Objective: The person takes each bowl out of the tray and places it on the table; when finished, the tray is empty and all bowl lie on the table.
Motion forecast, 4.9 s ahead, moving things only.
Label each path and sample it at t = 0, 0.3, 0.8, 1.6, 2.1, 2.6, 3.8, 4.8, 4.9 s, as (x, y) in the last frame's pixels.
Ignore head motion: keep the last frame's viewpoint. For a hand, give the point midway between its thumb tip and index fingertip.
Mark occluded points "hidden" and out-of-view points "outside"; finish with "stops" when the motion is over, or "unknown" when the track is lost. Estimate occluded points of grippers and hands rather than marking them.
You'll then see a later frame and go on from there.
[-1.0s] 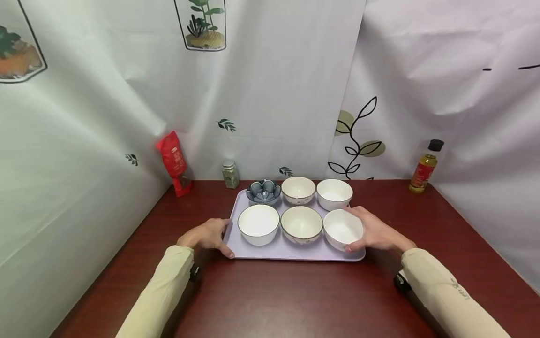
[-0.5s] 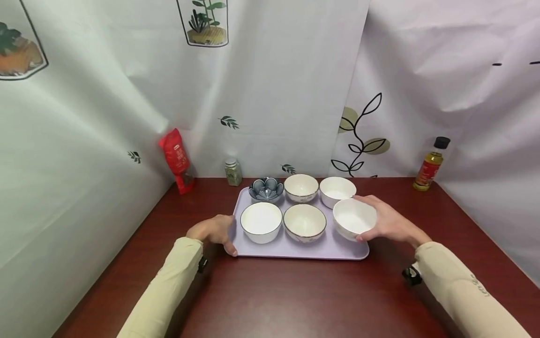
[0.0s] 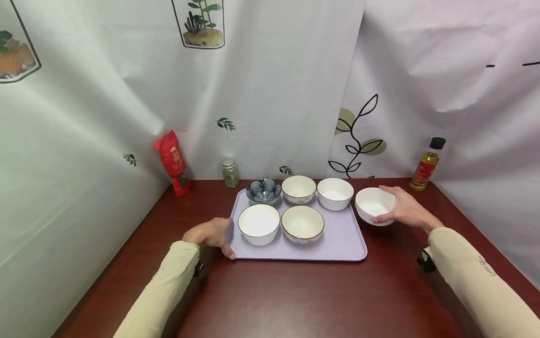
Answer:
white bowl: (375, 206) (379, 197) (374, 192) (373, 189) (373, 188) (378, 186) stops
white ribbed bowl: (335, 193) (335, 193) (335, 193) (335, 193) (335, 193) (335, 193) (334, 194) (358, 204) (366, 206)
right hand: (375, 204) (378, 195) (372, 192) (373, 189) (374, 185) (351, 190) (334, 191) (358, 201) (365, 203)

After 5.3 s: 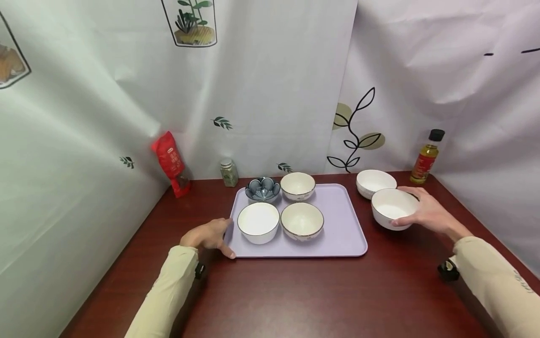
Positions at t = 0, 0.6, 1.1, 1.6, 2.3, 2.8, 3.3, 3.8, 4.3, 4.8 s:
white ribbed bowl: (395, 208) (417, 204) (417, 192) (411, 189) stops
right hand: (395, 206) (421, 199) (422, 189) (417, 184) (392, 169) (337, 191) (310, 211) (303, 221) stops

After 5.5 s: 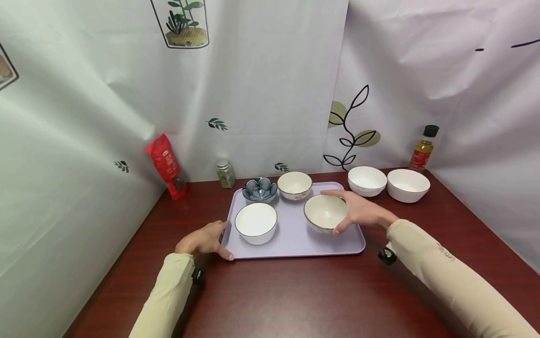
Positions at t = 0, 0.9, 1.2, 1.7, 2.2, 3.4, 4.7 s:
cream floral bowl: (326, 213) (379, 210) (378, 209) (377, 207) (377, 207) (367, 209) (367, 209)
right hand: (325, 214) (377, 210) (377, 208) (375, 206) (376, 206) (301, 178) (296, 182)

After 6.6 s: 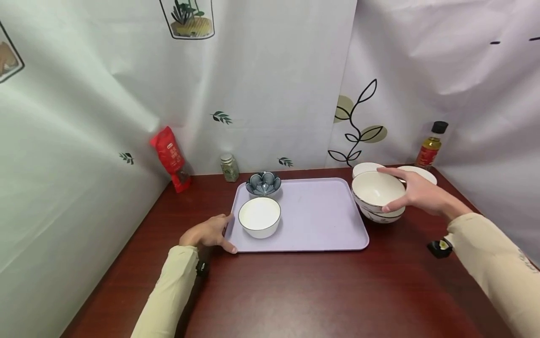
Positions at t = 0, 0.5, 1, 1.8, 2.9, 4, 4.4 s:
cream floral bowl: (378, 192) (413, 198) (439, 209) stops
right hand: (379, 189) (416, 195) (441, 206) (436, 209) (391, 194) (259, 213) (255, 219)

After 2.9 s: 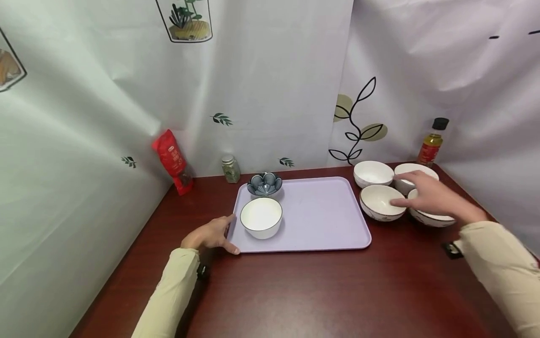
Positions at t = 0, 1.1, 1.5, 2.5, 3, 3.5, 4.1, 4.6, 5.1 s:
white bowl with dark rim: (262, 218) (261, 218) (260, 218) (299, 220) (344, 227) (391, 238) (401, 244) stops
right hand: (392, 192) (260, 214) (256, 220) (299, 218) (344, 225) (391, 235) (401, 240) stops

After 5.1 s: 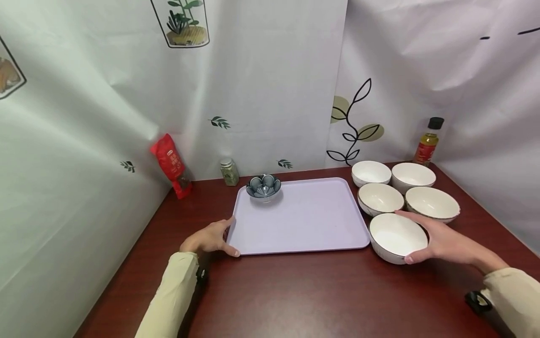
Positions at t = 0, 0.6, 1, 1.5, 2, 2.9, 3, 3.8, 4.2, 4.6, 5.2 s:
blue flower-shaped bowl: (263, 188) (263, 188) (263, 188) (263, 188) (263, 188) (264, 190) (265, 191) (288, 167) (307, 168) (342, 187) (398, 219)
right hand: (400, 236) (402, 232) (372, 208) (288, 195) (265, 185) (262, 189) (263, 190) (285, 168) (307, 167) (341, 187) (398, 220)

